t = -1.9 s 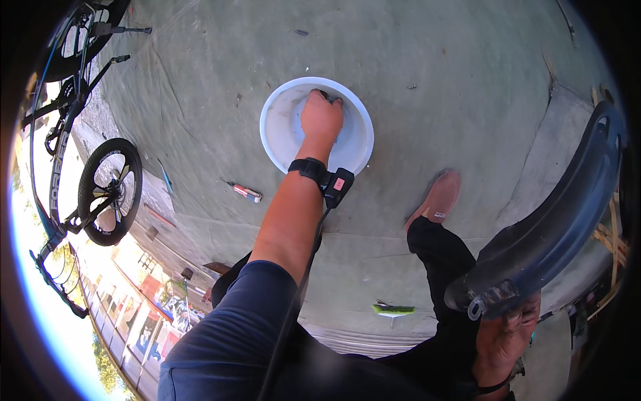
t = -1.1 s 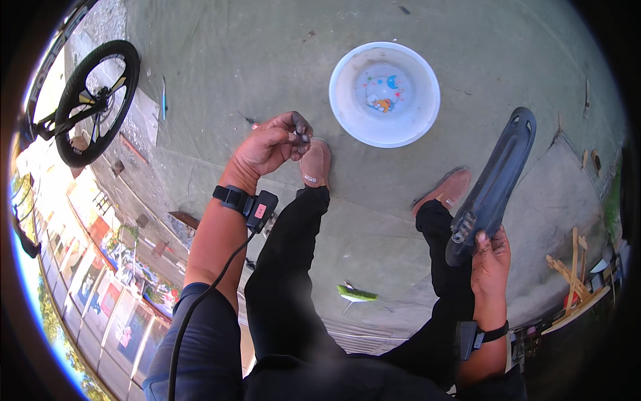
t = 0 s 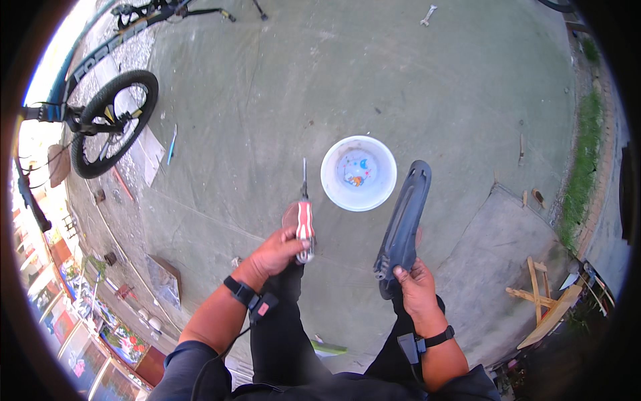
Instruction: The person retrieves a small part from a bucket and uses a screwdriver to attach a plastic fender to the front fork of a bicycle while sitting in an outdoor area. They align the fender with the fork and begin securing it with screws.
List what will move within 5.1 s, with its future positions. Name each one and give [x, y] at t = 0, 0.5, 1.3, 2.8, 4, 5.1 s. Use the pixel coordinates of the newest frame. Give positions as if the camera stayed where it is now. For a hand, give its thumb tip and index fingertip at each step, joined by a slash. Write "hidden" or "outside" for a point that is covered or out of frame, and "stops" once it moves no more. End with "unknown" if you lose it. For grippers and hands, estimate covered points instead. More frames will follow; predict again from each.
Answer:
black plastic fender: [404, 226] [573, 302] hidden hidden hidden hidden
red and white screwdriver: [304, 216] [502, 355] hidden hidden hidden hidden
left hand: [307, 240]/[311, 239] [482, 387]/[480, 375] unknown
right hand: [397, 267]/[396, 257] [540, 353]/[544, 335] unknown

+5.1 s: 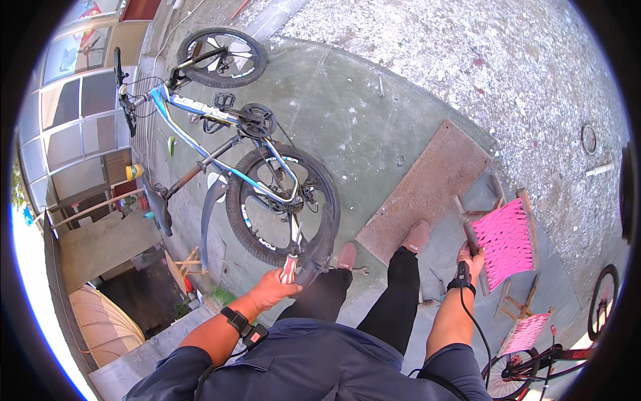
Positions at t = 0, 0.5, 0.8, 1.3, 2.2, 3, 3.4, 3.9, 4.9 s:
black plastic fender: [320, 241] [256, 152] [230, 90] [211, 77] [223, 58] [246, 65] [250, 58] [262, 46] [240, 23]
red and white screwdriver: [290, 264] [240, 179] [216, 122] [208, 99] [223, 54] [247, 68] [251, 65] [251, 56] [225, 26]
pink woven folding stool: [500, 243] [509, 91] outside [255, 5] [262, 17] [320, 9] [309, 25] stops
left hand: [301, 288]/[294, 281] [252, 197]/[253, 193] [225, 131]/[227, 131] [217, 82]/[219, 89] [228, 38]/[228, 42] [251, 53]/[252, 57] [256, 50]/[258, 53] [264, 46]/[263, 50] [238, 22]/[235, 26]
right hand: [483, 247]/[480, 241] [528, 138]/[528, 144] outside outside [256, 4]/[256, 7] [310, 0]/[313, 3] [306, 1]/[311, 9] outside outside

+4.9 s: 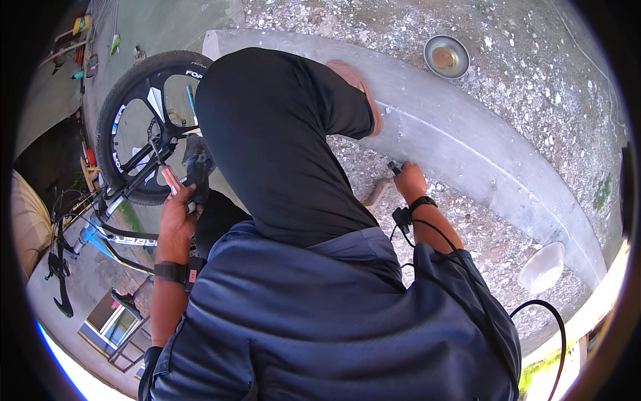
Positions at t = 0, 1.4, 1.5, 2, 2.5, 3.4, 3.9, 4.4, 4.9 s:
black plastic fender: [197, 165] [149, 198] [151, 191] [179, 195] [181, 192] [180, 193] [178, 196] stops
red and white screwdriver: [169, 177] [161, 219] [166, 215] [194, 226] stops
small black mounting bracket: [395, 167] [90, 155] [97, 161] [102, 169] [100, 166] [102, 162] [101, 168] [99, 190] [102, 184]
left hand: [191, 186]/[186, 186] [174, 224]/[172, 217] [178, 224]/[178, 218] [201, 238]/[202, 230] [201, 237]/[203, 229] [201, 238]/[203, 229] [201, 239]/[200, 234] stops
right hand: [395, 177]/[406, 168] [89, 160]/[91, 149] [95, 166]/[96, 153] [105, 172]/[104, 162] [102, 176]/[101, 160] [98, 164]/[97, 154] [98, 169]/[95, 162] [98, 192]/[96, 188] [103, 185]/[100, 183]

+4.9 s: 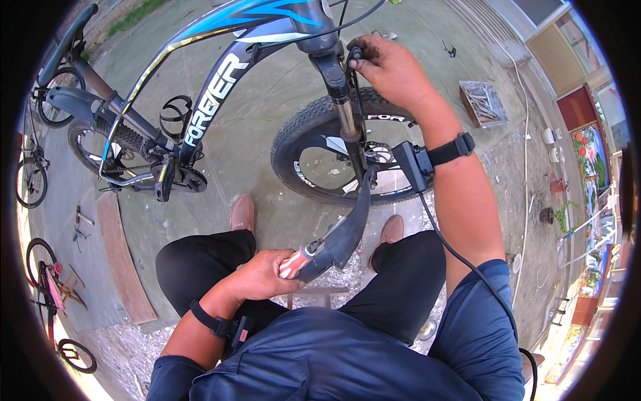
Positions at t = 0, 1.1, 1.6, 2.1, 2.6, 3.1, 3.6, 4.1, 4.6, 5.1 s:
small black mounting bracket: [355, 56] [354, 50] [343, 48] [341, 54] [343, 53] [355, 60] [360, 59] [364, 59] [365, 66] [361, 65]
right hand: [355, 63]/[354, 49] [343, 57]/[362, 53] [348, 60]/[352, 47] [343, 62]/[345, 49] [345, 60]/[346, 44] [362, 57]/[359, 41] [367, 57]/[362, 40] [371, 66]/[363, 55] [373, 74]/[360, 59] [355, 80]/[346, 61]

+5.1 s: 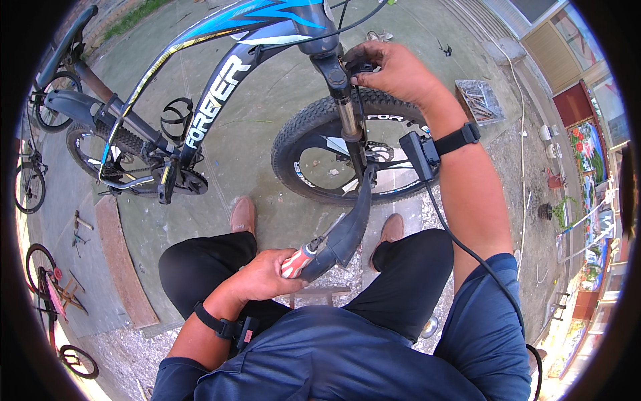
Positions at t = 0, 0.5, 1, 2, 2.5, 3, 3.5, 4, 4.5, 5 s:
right hand: [355, 81]/[346, 62] [354, 79]/[343, 65] [364, 79]/[356, 64] [378, 78]/[373, 65] [372, 82]/[370, 64] [365, 84]/[362, 68] [369, 88]/[363, 70] [374, 85]/[365, 67] [371, 84]/[365, 71] [367, 78]/[363, 68]

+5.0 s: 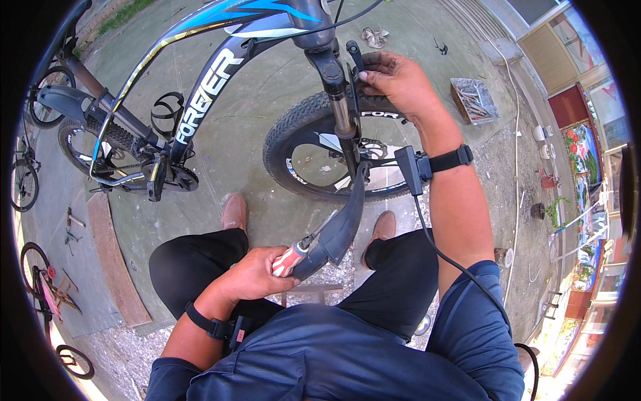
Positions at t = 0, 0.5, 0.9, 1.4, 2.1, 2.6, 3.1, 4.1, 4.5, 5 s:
small black mounting bracket: [356, 58] [366, 55] [373, 61] [373, 61] [372, 66] [369, 61] [371, 59] [364, 55] [356, 51] [355, 51]
right hand: [363, 74]/[358, 63] [364, 70]/[367, 61] [367, 58]/[367, 63] [360, 68]/[367, 65] [360, 79]/[362, 69] [359, 74]/[360, 70] [363, 70]/[360, 68] [364, 74]/[360, 65] [355, 68]/[355, 66] [352, 67]/[355, 68]

